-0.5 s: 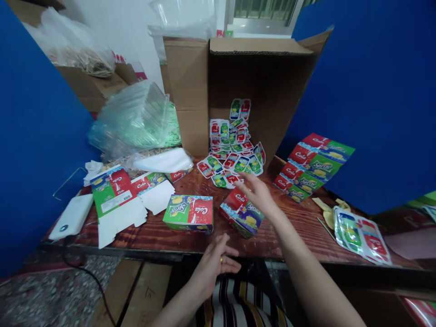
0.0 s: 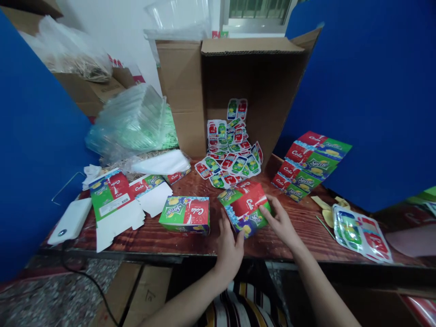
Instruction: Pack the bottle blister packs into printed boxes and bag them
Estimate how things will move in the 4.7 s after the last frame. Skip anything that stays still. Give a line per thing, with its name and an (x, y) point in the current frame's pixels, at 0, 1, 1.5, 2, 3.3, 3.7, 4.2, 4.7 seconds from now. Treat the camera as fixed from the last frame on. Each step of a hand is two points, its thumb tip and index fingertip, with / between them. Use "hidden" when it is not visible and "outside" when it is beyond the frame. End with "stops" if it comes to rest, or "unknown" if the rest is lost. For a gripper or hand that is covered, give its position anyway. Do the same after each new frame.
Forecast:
clear plastic bag: hidden hidden (166, 159) (194, 144) (260, 258) (249, 281) (300, 306) (298, 326)
left hand: (241, 228)/(224, 208) (154, 175)/(156, 171) (164, 162)/(166, 163) (209, 179)/(216, 173) (282, 237)/(280, 243) (273, 229)/(266, 233) (246, 240)/(239, 242) (274, 267)/(270, 260)

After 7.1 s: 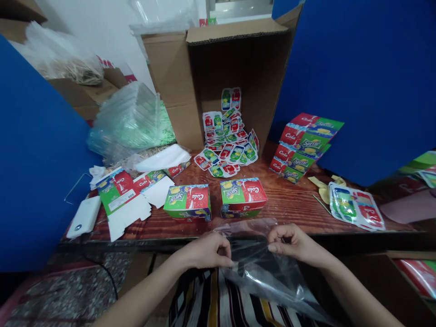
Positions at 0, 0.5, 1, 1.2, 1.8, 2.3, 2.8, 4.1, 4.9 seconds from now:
Cola and Sprite printed box: (243, 196) (243, 196) (243, 196) (243, 196) (243, 196) (243, 196) (243, 196) (259, 194) (257, 193)
clear plastic bag: (269, 268) (285, 268) (269, 195) (267, 192) (269, 193) (275, 193) (272, 191) (278, 184) (264, 183)
left hand: (234, 268)/(230, 264) (232, 236)/(228, 240) (228, 180)/(226, 185) (227, 181)/(225, 182) (228, 189)/(229, 191) (233, 181)/(231, 186) (229, 187)/(229, 195) (241, 217)/(231, 195) (255, 211)/(230, 183)
right hand: (268, 248)/(272, 250) (273, 220)/(276, 227) (258, 174)/(258, 177) (253, 173)/(256, 175) (256, 179)/(256, 178) (265, 179)/(266, 177) unknown

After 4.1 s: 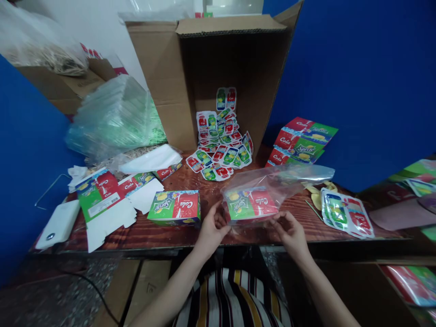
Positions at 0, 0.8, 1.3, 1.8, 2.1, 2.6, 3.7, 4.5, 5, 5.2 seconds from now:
Cola and Sprite printed box: (251, 205) (249, 205) (249, 203) (247, 205) (246, 204) (246, 202) (246, 239) (249, 232) stops
clear plastic bag: (271, 191) (257, 191) (253, 198) (249, 202) (248, 203) (247, 203) (251, 271) (251, 266) (256, 262) (261, 259)
left hand: (232, 226)/(223, 201) (247, 222)/(222, 190) (243, 230)/(217, 190) unknown
right hand: (270, 220)/(274, 220) (281, 204)/(281, 186) (272, 218)/(270, 192) (261, 221)/(258, 201) (256, 214)/(251, 204) (258, 214)/(261, 190) (281, 263)/(272, 249) (278, 270)/(275, 269) (282, 270)/(281, 266) (251, 280)/(251, 277)

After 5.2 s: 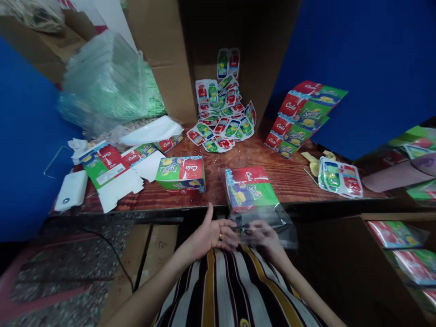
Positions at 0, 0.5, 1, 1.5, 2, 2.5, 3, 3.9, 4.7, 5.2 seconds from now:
left hand: (215, 206)/(236, 228) (235, 241)/(232, 238) (239, 231)/(235, 229) (245, 235)/(237, 233) (253, 239)/(243, 239) (250, 236)/(239, 236) (254, 239)/(243, 239) (250, 233)/(244, 243) (240, 228)/(230, 231) (238, 233)/(227, 235)
right hand: (251, 229)/(251, 228) (237, 252)/(238, 246) (234, 243)/(236, 235) (240, 245)/(249, 255) (249, 249)/(248, 241) (248, 248)/(255, 258) (244, 247)/(248, 249) (269, 239)/(268, 245) (292, 220)/(285, 222) (314, 215)/(284, 225)

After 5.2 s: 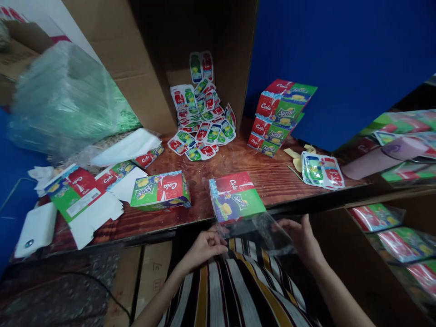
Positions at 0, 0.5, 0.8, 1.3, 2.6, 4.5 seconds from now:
Cola and Sprite printed box: (236, 198) (236, 198) (239, 202) (225, 174) (227, 167) (256, 217)
clear plastic bag: (249, 223) (242, 218) (241, 210) (227, 178) (226, 168) (261, 217)
left hand: (228, 249)/(217, 251) (230, 250)/(220, 253) (222, 234)/(215, 240) (204, 190)/(203, 195) (205, 172)/(205, 178) (255, 236)/(238, 210)
right hand: (302, 217)/(275, 230) (266, 228)/(266, 236) (272, 216)/(271, 221) (252, 180)/(250, 183) (249, 163)/(248, 167) (283, 214)/(275, 198)

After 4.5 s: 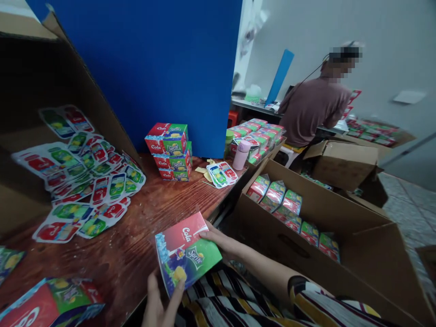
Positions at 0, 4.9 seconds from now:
Cola and Sprite printed box: (51, 304) (149, 228)
left hand: (183, 282)/(166, 263) outside
right hand: (201, 235)/(195, 221) (153, 239)/(151, 206)

